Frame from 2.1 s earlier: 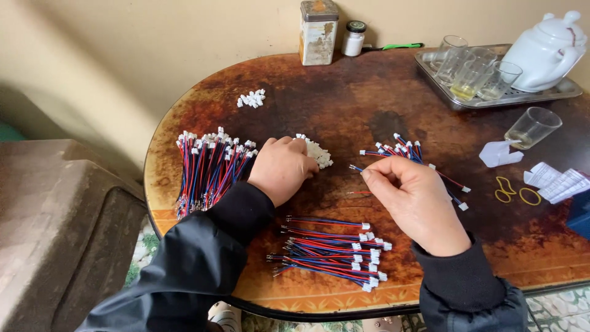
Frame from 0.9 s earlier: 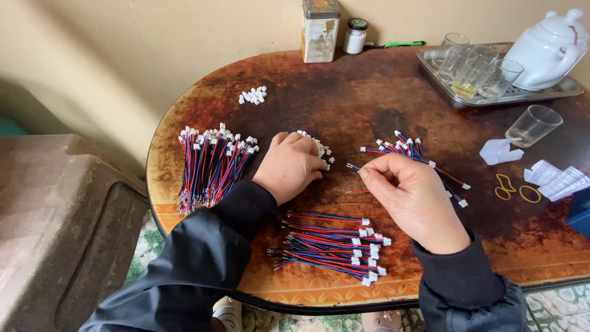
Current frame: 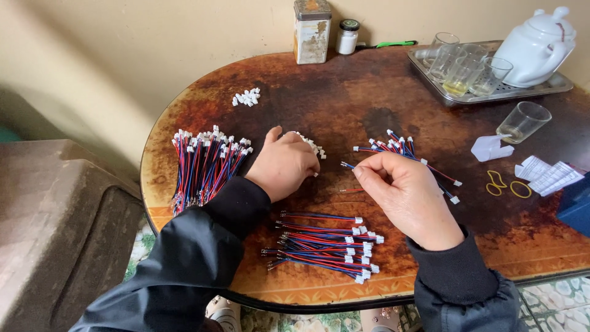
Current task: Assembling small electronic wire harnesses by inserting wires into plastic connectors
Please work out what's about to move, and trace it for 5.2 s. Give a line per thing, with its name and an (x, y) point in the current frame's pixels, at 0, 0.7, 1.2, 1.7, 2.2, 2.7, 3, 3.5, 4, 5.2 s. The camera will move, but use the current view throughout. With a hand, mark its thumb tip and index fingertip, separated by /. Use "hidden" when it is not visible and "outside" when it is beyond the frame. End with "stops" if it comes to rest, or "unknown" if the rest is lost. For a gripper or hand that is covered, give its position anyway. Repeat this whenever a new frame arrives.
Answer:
red, blue and black wire harness: (383, 175) (372, 182) (354, 190) (353, 195) (350, 195) (347, 195) (349, 194) (347, 197) stops
small white plastic connector: hidden (303, 159) (310, 184) (311, 189) stops
left hand: (312, 175)/(313, 171) (315, 163)/(318, 158) (302, 179)/(309, 179) (306, 188)/(313, 184) (316, 192)/(317, 193) (311, 189)/(313, 192) (298, 182)/(310, 182) (301, 190)/(312, 185) (302, 190)/(311, 182) (307, 189)/(314, 197)
right hand: (362, 175)/(357, 177) (354, 180)/(348, 183) (332, 190)/(326, 195) (328, 195)/(324, 199) (328, 196)/(323, 199) (324, 195)/(318, 198) (327, 194)/(324, 200) (324, 196)/(321, 204) (322, 197)/(321, 206) (324, 196)/(319, 201)

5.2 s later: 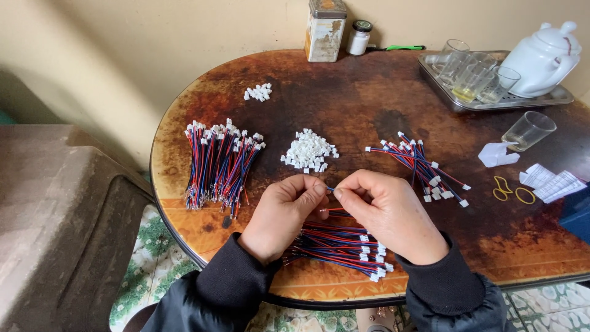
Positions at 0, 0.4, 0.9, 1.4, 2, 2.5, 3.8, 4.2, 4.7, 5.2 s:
right hand: (342, 193)/(337, 198) (342, 194)/(337, 200) (341, 198)/(338, 204) (344, 195)/(343, 202) (345, 200)/(344, 208) (345, 197)/(343, 206) (346, 196)/(347, 203) (346, 196)/(348, 204) (353, 204)/(354, 208) (348, 202)/(347, 210)

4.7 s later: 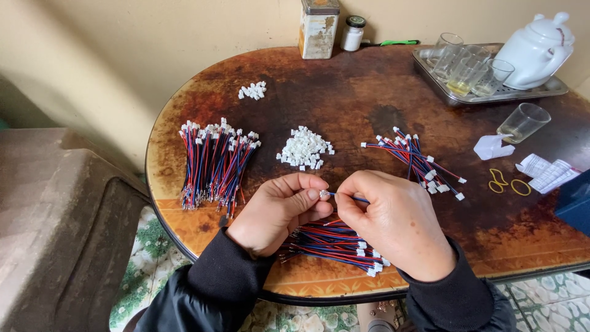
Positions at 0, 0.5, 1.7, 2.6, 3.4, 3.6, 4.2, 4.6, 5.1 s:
red, blue and black wire harness: (360, 199) (359, 201) (351, 195) (350, 195) (350, 196) (349, 197) (344, 198) (397, 167) (377, 176)
small white plastic connector: (324, 195) (326, 195) hidden (320, 188) (320, 191) (321, 192) (322, 190) (365, 159) (364, 167)
left hand: (317, 193)/(323, 189) (320, 193)/(326, 190) (321, 187)/(325, 194) (313, 188)/(323, 182) (314, 189)/(324, 185) (314, 189)/(324, 184) (316, 189)/(324, 184) (313, 184)/(309, 171) (320, 199)/(325, 191)
right hand: (348, 200)/(348, 205) (343, 199)/(342, 206) (329, 191)/(331, 202) (331, 199)/(336, 202) (340, 194)/(343, 199) (338, 192)/(342, 201) (331, 189)/(333, 197) (381, 168)/(385, 160) (363, 213)/(363, 208)

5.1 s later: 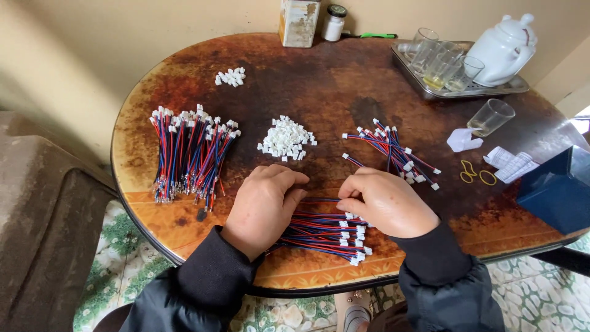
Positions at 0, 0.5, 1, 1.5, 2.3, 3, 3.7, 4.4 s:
red, blue and black wire harness: (321, 199) (326, 194) (308, 182) (332, 167) (328, 180) (331, 180) (340, 183) (374, 169)
left hand: (302, 189)/(307, 181) (326, 195)/(322, 183) (318, 182)/(322, 185) (295, 175)/(293, 189) (302, 180)/(305, 170) (294, 172)/(300, 176) (289, 168)/(294, 168) (288, 156)/(295, 159)
right hand: (344, 203)/(344, 198) (333, 195)/(333, 194) (331, 180)/(322, 174) (378, 154)/(367, 157) (317, 178)/(313, 177) (315, 175)/(312, 184) (318, 178)/(313, 180) (354, 167)/(348, 172)

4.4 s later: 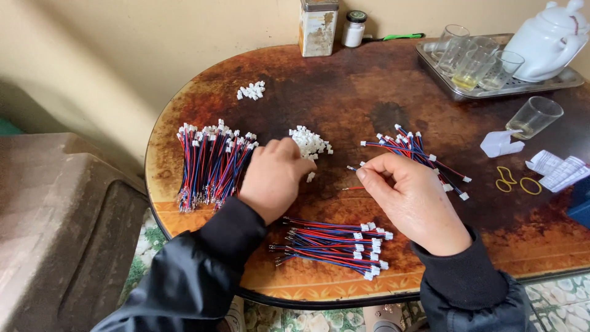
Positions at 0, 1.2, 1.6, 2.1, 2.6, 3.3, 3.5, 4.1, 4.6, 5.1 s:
red, blue and black wire harness: (385, 178) (346, 199) (343, 197) (342, 198) (345, 198) (341, 198) (338, 201) (332, 199) stops
left hand: (302, 164)/(310, 167) (310, 180)/(318, 181) (307, 181)/(317, 184) (308, 182)/(317, 185) (312, 188)/(318, 187) (311, 185)/(318, 187) (311, 186)/(317, 190) (302, 186)/(306, 182) stops
right hand: (367, 175)/(361, 180) (334, 198)/(330, 202) (328, 194)/(326, 198) (328, 195)/(326, 198) (329, 194)/(328, 198) (325, 196)/(324, 197) (324, 192)/(322, 200) (319, 207)/(320, 210) (327, 193)/(329, 200) (324, 193)/(331, 204)

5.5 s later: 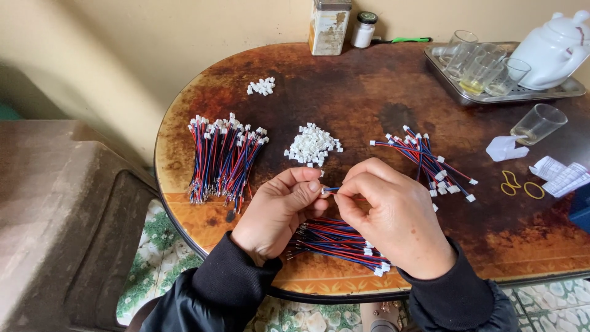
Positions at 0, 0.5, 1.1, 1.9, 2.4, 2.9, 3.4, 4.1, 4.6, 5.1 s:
red, blue and black wire harness: (358, 196) (351, 197) (406, 170) (384, 183) (384, 183) (384, 183) hidden hidden hidden hidden
red, blue and black wire harness: hidden hidden (347, 223) (344, 218) (340, 199) (350, 182) (335, 176) (341, 182) (342, 183) (339, 176)
small white plastic connector: (324, 190) (326, 189) (372, 166) (366, 172) (366, 172) (366, 172) hidden hidden hidden hidden
left hand: (315, 187)/(318, 177) (317, 187)/(317, 177) (335, 210)/(337, 201) (332, 219)/(333, 210) (337, 210)/(332, 168) (340, 185)/(345, 187) (319, 175)/(316, 188) (324, 180)/(324, 181) stops
right hand: (343, 191)/(347, 200) (338, 189)/(341, 199) (385, 169)/(387, 163) (376, 222)/(375, 212) (377, 207)/(372, 193) (381, 187)/(375, 173) (343, 181)/(343, 165) (352, 182)/(344, 188) (343, 184)/(337, 186) (344, 180)/(335, 174)

